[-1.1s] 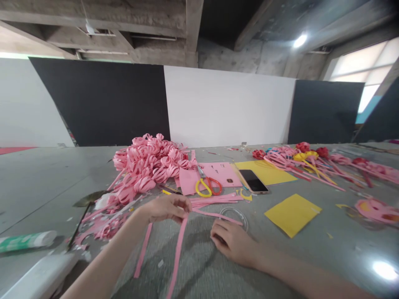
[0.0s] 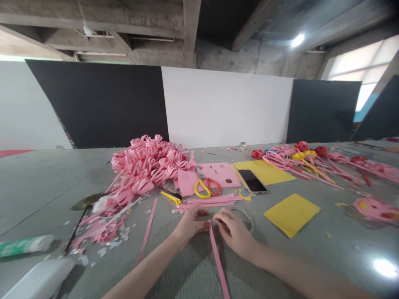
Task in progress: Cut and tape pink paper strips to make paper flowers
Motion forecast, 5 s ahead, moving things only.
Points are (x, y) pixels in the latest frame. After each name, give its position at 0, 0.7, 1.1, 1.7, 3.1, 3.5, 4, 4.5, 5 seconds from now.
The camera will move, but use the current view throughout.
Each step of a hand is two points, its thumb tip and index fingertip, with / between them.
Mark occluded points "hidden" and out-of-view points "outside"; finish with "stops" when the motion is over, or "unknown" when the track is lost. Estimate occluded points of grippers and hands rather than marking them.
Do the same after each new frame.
pink paper strip: (218, 259) (216, 263) (215, 265) (214, 264) (212, 265) (214, 265) (214, 267) (209, 263) (223, 265)
thin white tape roll: (240, 220) (238, 220) (239, 220) (239, 220) (242, 219) (242, 220) (239, 219) (232, 216) (230, 220)
left hand: (213, 224)/(209, 214) (213, 230)/(210, 219) (211, 232)/(211, 221) (209, 232)/(214, 225) (211, 223)/(215, 227) (213, 224)/(215, 229) (215, 227)/(216, 232) (210, 212)/(205, 220) (214, 218)/(214, 215)
right hand: (221, 223)/(214, 224) (221, 222)/(216, 204) (220, 228)/(213, 207) (221, 229)/(212, 213) (221, 223)/(215, 213) (220, 224)/(216, 227) (220, 229)/(220, 236) (221, 230)/(217, 228) (217, 234)/(217, 225)

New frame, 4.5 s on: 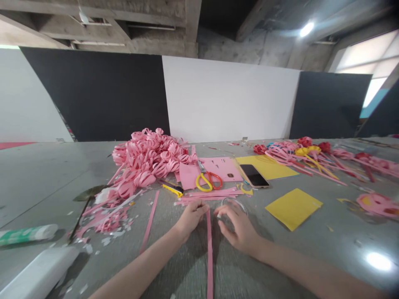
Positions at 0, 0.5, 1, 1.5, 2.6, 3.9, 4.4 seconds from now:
pink paper strip: (210, 253) (224, 255) (217, 226) (218, 232) (222, 245) (226, 226) (221, 238)
thin white tape roll: (234, 208) (231, 212) (241, 209) (241, 209) (234, 211) (251, 215) (244, 214)
left hand: (211, 205)/(206, 212) (216, 210)/(215, 208) (218, 220)/(217, 217) (209, 227)/(216, 228) (205, 201)/(205, 198) (205, 212)/(203, 200) (209, 203)/(212, 202)
right hand: (223, 223)/(219, 220) (218, 226)/(219, 218) (225, 206)/(228, 201) (224, 208)/(229, 206) (219, 228)/(221, 221) (231, 208)/(232, 203) (222, 220)/(223, 213)

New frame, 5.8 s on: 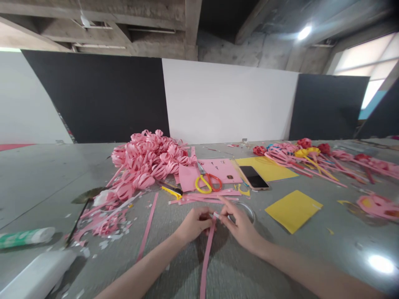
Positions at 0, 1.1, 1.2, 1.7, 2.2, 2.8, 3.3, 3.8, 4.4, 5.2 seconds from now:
pink paper strip: (207, 254) (208, 255) (209, 254) (216, 257) (215, 259) (213, 260) (216, 260) (221, 252) (222, 239) (212, 195)
left hand: (218, 221)/(221, 217) (220, 221)/(222, 220) (220, 222)/(223, 220) (218, 221)/(221, 223) (214, 221)/(217, 225) (211, 223)/(214, 228) (212, 217)/(211, 221) (206, 204)/(203, 213) (220, 236)/(223, 238) (204, 226)/(214, 210)
right hand: (222, 215)/(218, 195) (222, 213)/(219, 201) (222, 214)/(220, 202) (223, 214)/(219, 206) (222, 217)/(217, 211) (221, 224)/(221, 229) (222, 223)/(223, 230) (218, 230)/(221, 226) (225, 211)/(230, 210) (226, 209)/(227, 214)

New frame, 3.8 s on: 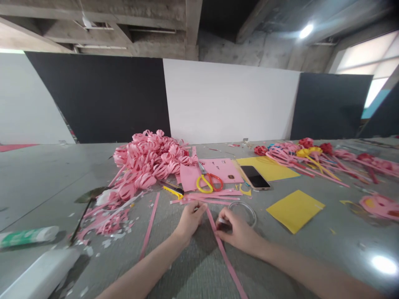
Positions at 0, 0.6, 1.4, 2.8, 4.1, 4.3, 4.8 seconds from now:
pink paper strip: (223, 252) (223, 239) (214, 195) (211, 204) stops
pink paper strip: (150, 226) (150, 226) (150, 226) (150, 226) (142, 230) (147, 232) (169, 242)
left hand: (208, 204)/(204, 213) (222, 235)/(224, 237) (206, 225)/(215, 210) (216, 229)/(212, 207) (157, 195)/(160, 195) (160, 194)/(160, 195) (184, 184)/(184, 186)
right hand: (220, 230)/(222, 225) (226, 211)/(231, 209) (227, 208)/(228, 213) (221, 229)/(220, 230) (219, 230)/(216, 224) stops

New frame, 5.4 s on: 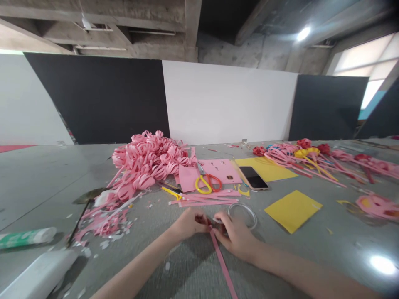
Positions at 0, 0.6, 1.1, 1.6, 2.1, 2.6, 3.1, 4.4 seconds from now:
pink paper strip: (221, 261) (225, 260) (218, 256) (214, 259) stops
left hand: (213, 230)/(207, 228) (216, 229)/(215, 221) (213, 219)/(210, 215) (213, 226)/(211, 218) (211, 228)/(211, 221) (211, 228)/(213, 223) (211, 228)/(214, 223) (210, 225)/(212, 232)
right hand: (218, 230)/(215, 223) (219, 230)/(219, 224) (220, 218)/(218, 219) (219, 220)/(211, 208) (219, 223)/(210, 205) (218, 223)/(209, 206) (218, 223)/(209, 210) (219, 225)/(217, 227)

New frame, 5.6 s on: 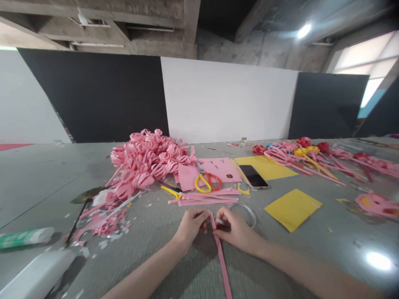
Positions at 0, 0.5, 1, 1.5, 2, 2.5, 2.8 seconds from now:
pink paper strip: (221, 256) (220, 247) (207, 208) (221, 224) (221, 237) (221, 249) (216, 252)
left hand: (212, 210)/(211, 220) (217, 229)/(214, 226) (206, 208)/(200, 207) (215, 233)/(222, 231) (209, 211)/(209, 216) (207, 204)/(206, 214) (211, 210)/(208, 219)
right hand: (217, 232)/(221, 224) (220, 215)/(225, 211) (224, 207)/(224, 211) (222, 209)/(225, 210) (219, 218)/(226, 213) (215, 239)/(218, 230) (218, 223)/(217, 225)

